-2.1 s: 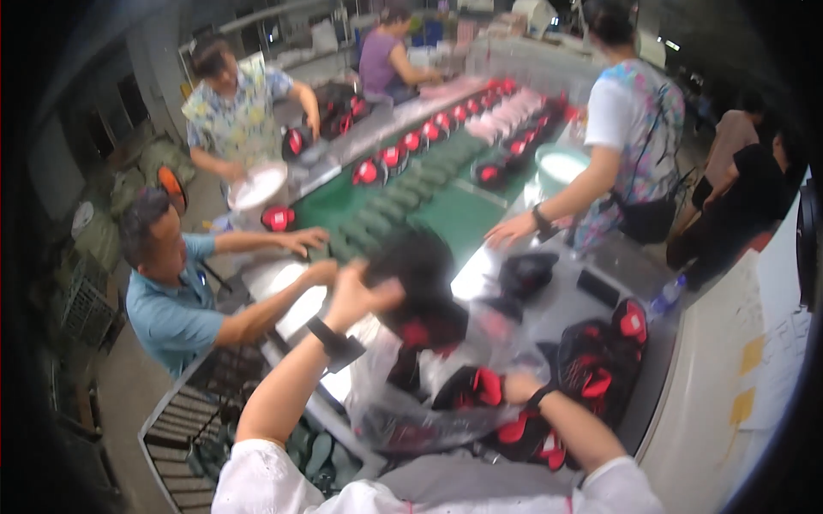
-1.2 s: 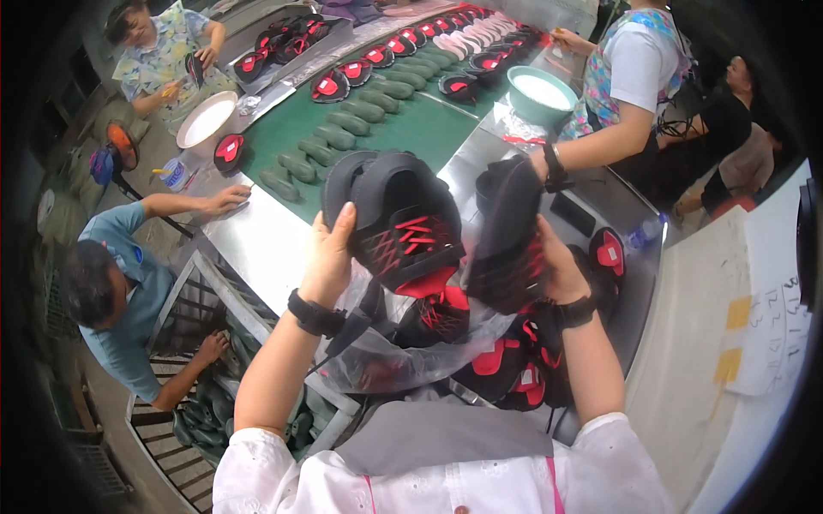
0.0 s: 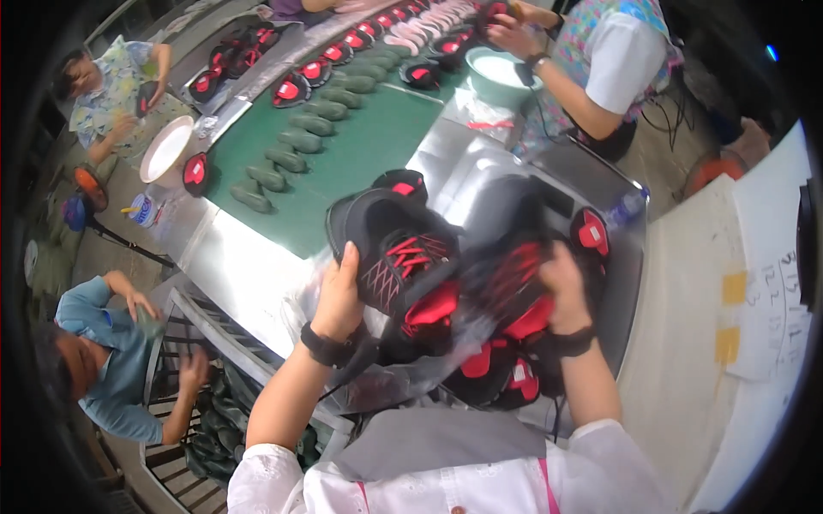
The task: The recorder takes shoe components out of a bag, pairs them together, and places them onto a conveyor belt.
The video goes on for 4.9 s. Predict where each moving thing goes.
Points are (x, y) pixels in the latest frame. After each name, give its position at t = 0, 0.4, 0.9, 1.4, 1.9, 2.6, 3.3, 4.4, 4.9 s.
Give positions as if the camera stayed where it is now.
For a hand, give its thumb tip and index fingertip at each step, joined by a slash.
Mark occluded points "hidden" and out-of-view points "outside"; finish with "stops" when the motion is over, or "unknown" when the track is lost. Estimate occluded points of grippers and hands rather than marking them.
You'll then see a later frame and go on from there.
large clear plastic bag: (379, 360) (379, 360) (359, 319) (387, 332) (386, 333) (388, 408) stops
black and red shoe upper bunch: (396, 257) (324, 214) (266, 154) (266, 154) (266, 154) (266, 154) (266, 154) hidden hidden
black and red shoe upper bunch: (508, 257) (550, 269) stops
black and red shoe upper bunch: hidden (406, 330) (406, 330) (412, 338) (445, 340) (494, 332) (434, 361) (408, 356) (442, 421)
black and red shoe upper bunch: hidden hidden hidden (358, 350) (359, 348) (301, 305) (325, 330) (320, 336) (372, 391)
left hand: (358, 247)/(379, 239) (278, 227)/(292, 220) (356, 254)/(372, 242) (381, 411)/(385, 381) (380, 387)/(367, 358) (276, 304)/(286, 282) (324, 296)/(338, 274) (311, 374)/(333, 326) (355, 386)/(377, 371)
right hand: (543, 269)/(536, 239) (601, 268)/(604, 265) (461, 301)/(457, 298) (424, 336)/(433, 307) (463, 318)/(450, 319) (510, 311)/(480, 315) (469, 357)/(431, 316) (439, 366)/(474, 281) (459, 426)/(425, 352)

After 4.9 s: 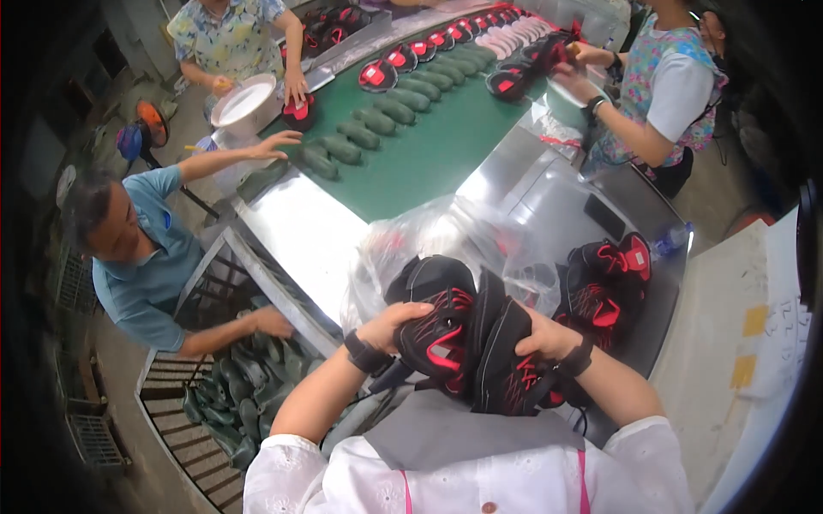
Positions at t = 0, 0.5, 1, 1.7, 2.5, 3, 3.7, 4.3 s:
large clear plastic bag: (444, 251) (444, 251) (444, 251) (444, 251) (444, 251) (444, 251) (428, 273) (431, 286)
black and red shoe upper bunch: (508, 350) (511, 319) (541, 341) (557, 294) (607, 323) (519, 245) hidden hidden
black and red shoe upper bunch: (435, 321) (444, 276) (457, 239) (510, 186) (573, 231) (537, 220) stops
black shoe upper with red laces: hidden hidden hidden hidden (406, 284) (406, 284) (406, 284) (392, 263)
left hand: (421, 310)/(443, 303) (438, 310)/(447, 262) (429, 257)/(431, 229) (498, 273)/(518, 216) (551, 238)/(535, 230) (509, 278)/(501, 238) (411, 206)/(419, 209) (416, 306)/(418, 305)
right hand: (521, 359)/(491, 294) (534, 315)/(515, 270) (561, 331)/(577, 261) (564, 319)/(587, 312) (609, 344)/(630, 319) (538, 273)/(560, 235) (463, 313)/(456, 298) (452, 348)/(447, 330)

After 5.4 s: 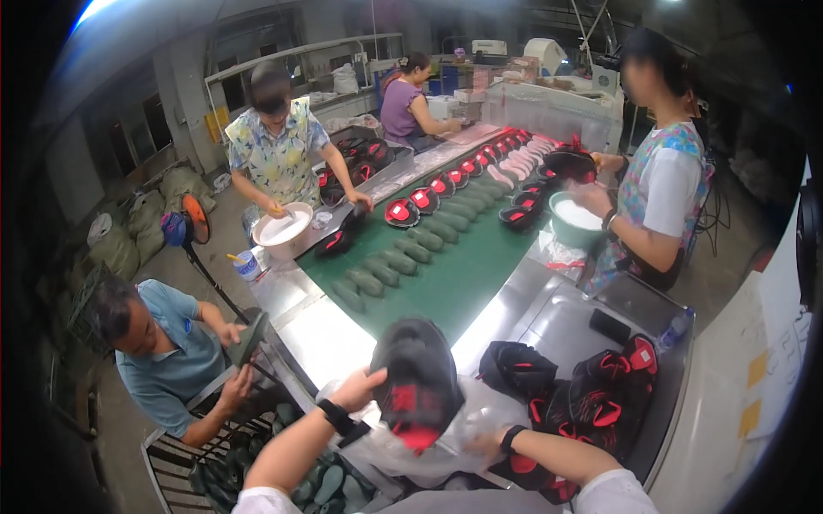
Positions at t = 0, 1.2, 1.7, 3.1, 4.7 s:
large clear plastic bag: (424, 437) (427, 402) (427, 402) outside hidden
black shoe upper with red laces: (415, 379) (509, 343) (417, 297) hidden hidden
black shoe upper with red laces: hidden (543, 382) (624, 370) hidden hidden
left hand: (388, 372)/(401, 366) (480, 346)/(490, 338) (403, 286)/(407, 281) outside unknown
right hand: (486, 471)/(465, 449) (570, 381)/(573, 354) (650, 370)/(661, 358) outside unknown

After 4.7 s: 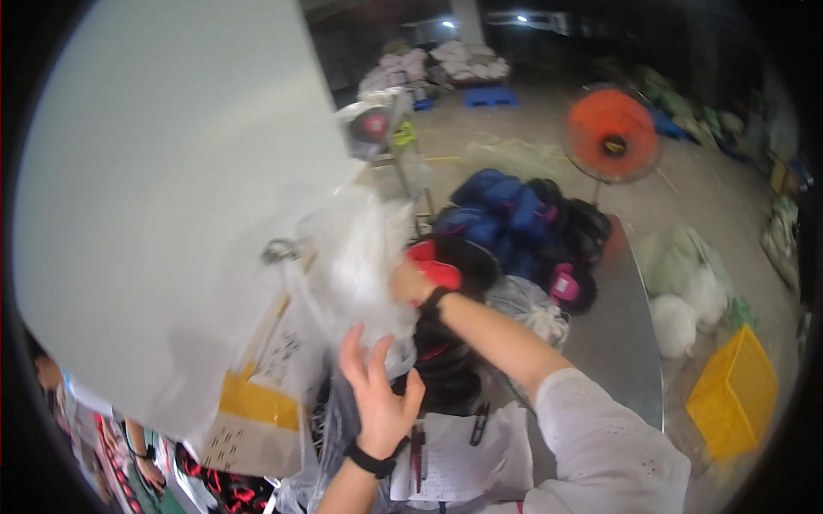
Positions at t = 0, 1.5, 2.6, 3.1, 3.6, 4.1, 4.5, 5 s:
knotted clear bag of shoe uppers: (527, 311) (619, 323) hidden hidden hidden hidden hidden hidden
left hand: (410, 373)/(382, 332) (524, 394)/(523, 358) outside outside unknown
right hand: (382, 285)/(377, 269) (669, 295)/(678, 302) outside outside (589, 274)/(599, 238) (576, 231)/(584, 211) (599, 235)/(607, 223) (574, 230)/(579, 208)

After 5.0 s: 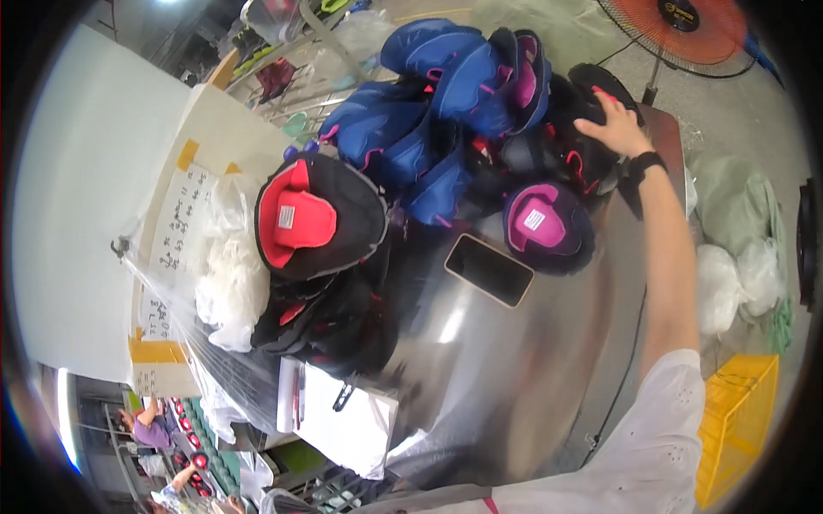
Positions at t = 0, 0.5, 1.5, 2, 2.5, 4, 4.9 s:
knotted clear bag of shoe uppers: hidden outside outside (188, 489) (221, 465) (239, 458) (244, 471)
left hand: (238, 503)/(232, 499) outside (232, 511)/(224, 502) (189, 497)/(185, 493) (228, 491)/(233, 495) (261, 486)/(257, 484) (255, 492)/(252, 496)
right hand: (580, 126)/(598, 90) (617, 73)/(633, 57) (188, 492)/(194, 493) (173, 483)/(162, 476) (204, 439)/(205, 437) (225, 411)/(222, 411) (236, 447)/(228, 442)

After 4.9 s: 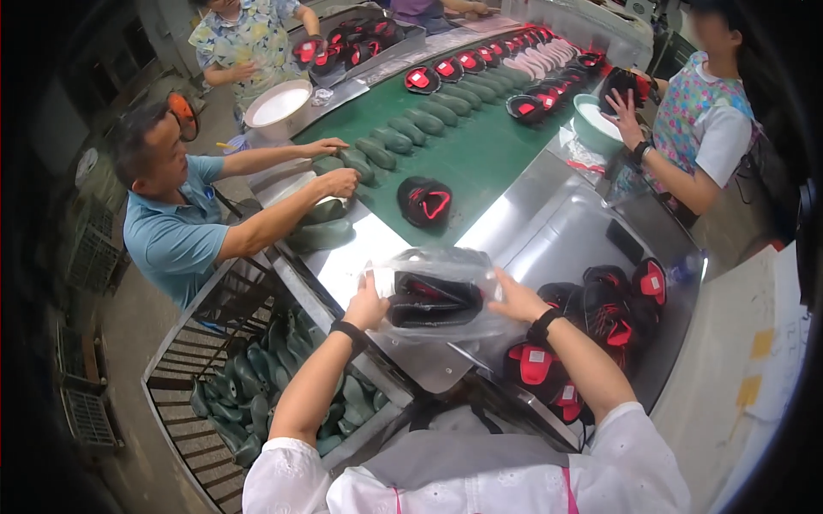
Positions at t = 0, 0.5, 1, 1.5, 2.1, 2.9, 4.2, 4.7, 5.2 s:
knotted clear bag of shoe uppers: (433, 296) (446, 307) (449, 307) (445, 315) (461, 308) (441, 313) (453, 361) stops
black shoe upper with red laces: (424, 203) (424, 203) (424, 203) (424, 203) (424, 203) (424, 203) (527, 278) (519, 305) (565, 250)
black and red shoe upper bunch: hidden hidden hidden hidden hidden (413, 303) (449, 281) (472, 288) (465, 303)
left hand: (385, 302)/(368, 272) (411, 298)/(409, 283) (420, 359)/(440, 314) (423, 338)/(431, 293) (425, 300)/(427, 294) (418, 324)/(437, 313) (418, 272)/(437, 252) (464, 273)/(474, 256) (467, 283)/(471, 266)
right hand: (491, 309)/(494, 273) (499, 308)/(503, 266) (503, 305)/(503, 285) (490, 303)/(486, 275) (513, 304)/(518, 293) (452, 292)/(458, 289) (558, 281)/(547, 267) (550, 311)/(547, 288) (593, 265)/(594, 248)

